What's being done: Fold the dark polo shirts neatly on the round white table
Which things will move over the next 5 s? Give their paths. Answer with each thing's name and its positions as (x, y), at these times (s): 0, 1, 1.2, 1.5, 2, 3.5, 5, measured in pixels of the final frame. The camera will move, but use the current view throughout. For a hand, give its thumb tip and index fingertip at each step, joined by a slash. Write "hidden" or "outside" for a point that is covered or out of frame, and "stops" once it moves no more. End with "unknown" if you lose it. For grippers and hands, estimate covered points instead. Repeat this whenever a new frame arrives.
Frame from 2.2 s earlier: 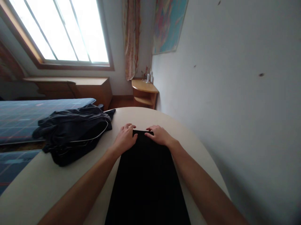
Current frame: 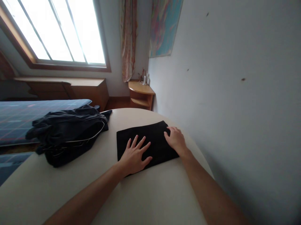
plain black shirt: (148, 145) (151, 154) (151, 154) (152, 154) (152, 153) (139, 157) (141, 147)
left hand: (152, 158)/(152, 143) (149, 153)/(147, 137) (149, 153)/(147, 137) (153, 165)/(153, 143) (146, 171)/(149, 152) (115, 138)/(117, 134) (128, 148)/(132, 141)
right hand: (165, 132)/(167, 128) (170, 133)/(167, 126) (170, 133)/(165, 128) (170, 133)/(166, 130) (170, 132)/(166, 129) (118, 159)/(115, 147) (143, 162)/(144, 162)

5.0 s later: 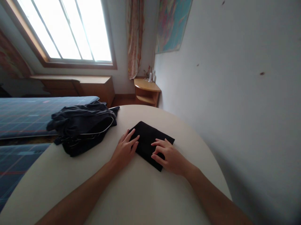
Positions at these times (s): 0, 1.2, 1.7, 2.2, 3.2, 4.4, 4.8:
plain black shirt: (150, 142) (153, 149) (154, 153) (155, 157) (171, 128) (179, 122) (180, 122)
left hand: (137, 142)/(141, 137) (140, 149)/(143, 137) (140, 149)/(144, 138) (138, 144)/(141, 135) (135, 146)/(136, 137) unknown
right hand: (152, 156)/(152, 156) (140, 169)/(141, 147) (145, 155)/(147, 139) (144, 158)/(151, 141) (159, 129)/(160, 124) (167, 126)/(169, 119) (158, 129)/(159, 122)

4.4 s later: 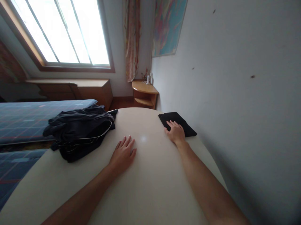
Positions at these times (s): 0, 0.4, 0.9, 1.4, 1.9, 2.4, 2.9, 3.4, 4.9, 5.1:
navy polo shirt with white trim: (82, 127) (82, 127) (82, 127) (80, 126) (91, 133) (99, 132) (112, 135) (115, 141) (118, 144) (119, 144)
right hand: (166, 128)/(167, 122) (157, 132)/(158, 125) (151, 136)/(150, 129) (151, 136)/(150, 129) (144, 151)/(140, 131) (149, 129)/(150, 135) (155, 123)/(156, 128) (147, 132)/(149, 131) (152, 131)/(150, 134) (153, 129)/(150, 130)

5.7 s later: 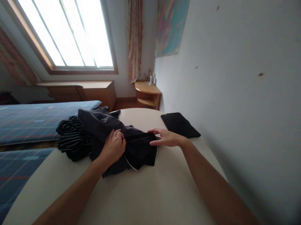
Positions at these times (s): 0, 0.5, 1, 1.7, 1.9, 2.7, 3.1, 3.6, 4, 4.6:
navy polo shirt with white trim: (121, 145) (129, 166) (134, 158) (140, 154) (137, 155) (141, 178) (141, 152) (139, 152) (135, 142) (137, 142)
left hand: (124, 138)/(124, 139) (133, 151)/(131, 155) (137, 147)/(133, 134) (131, 134)/(127, 126) (131, 137)/(121, 124) (132, 150)/(134, 149) (129, 146)/(125, 133) (129, 145)/(132, 145) (118, 130)/(117, 124) (127, 156)/(131, 158)
right hand: (151, 144)/(147, 133) (159, 153)/(160, 152) (158, 125)/(156, 122) (164, 125)/(161, 114) (161, 127)/(160, 116) (168, 139)/(169, 140) (168, 124)/(166, 120) (165, 141)/(165, 140) (167, 125)/(167, 125) (169, 144)/(164, 138)

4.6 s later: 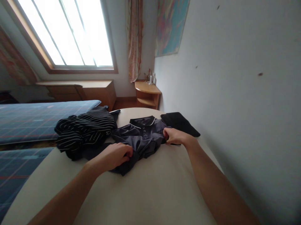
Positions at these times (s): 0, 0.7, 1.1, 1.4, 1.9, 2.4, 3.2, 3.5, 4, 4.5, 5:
navy polo shirt with white trim: (136, 141) (136, 139) (135, 139) (135, 139) (136, 138) (137, 137) (138, 136) (138, 136) (140, 136) stops
left hand: (126, 156)/(131, 158) (120, 134)/(118, 129) (121, 142)/(117, 133) (118, 142)/(115, 137) (111, 123)/(107, 126) (119, 133)/(116, 127) (114, 132)/(117, 133) (106, 125)/(109, 125) (116, 133)/(114, 125) (117, 143)/(116, 132) (116, 137)/(116, 138)
right hand: (169, 144)/(164, 138) (178, 122)/(173, 120) (171, 136)/(167, 131) (171, 132)/(168, 131) (176, 120)/(175, 121) (175, 123)/(175, 123) (150, 146)/(148, 146) (163, 130)/(162, 129) (170, 126)/(170, 123) (168, 127)/(167, 116) (172, 118)/(172, 113)

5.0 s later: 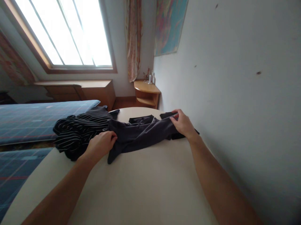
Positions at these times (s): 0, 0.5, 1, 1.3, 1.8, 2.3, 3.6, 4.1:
navy polo shirt with white trim: (140, 134) (143, 131) (143, 137) (143, 138) (143, 137) (143, 143) (145, 177) (145, 177)
left hand: (115, 136)/(116, 138) (110, 129)/(102, 115) (108, 136)/(109, 122) (107, 136)/(109, 124) (136, 154)/(138, 154) (135, 165)/(137, 167) outside/(162, 223) (140, 145)/(135, 135)
right hand: (172, 118)/(172, 112) (185, 118)/(183, 116) (183, 129)/(181, 124) (183, 128)/(182, 123) (161, 146)/(157, 144) (159, 159)/(157, 156) (160, 182)/(158, 177) (169, 183)/(161, 169)

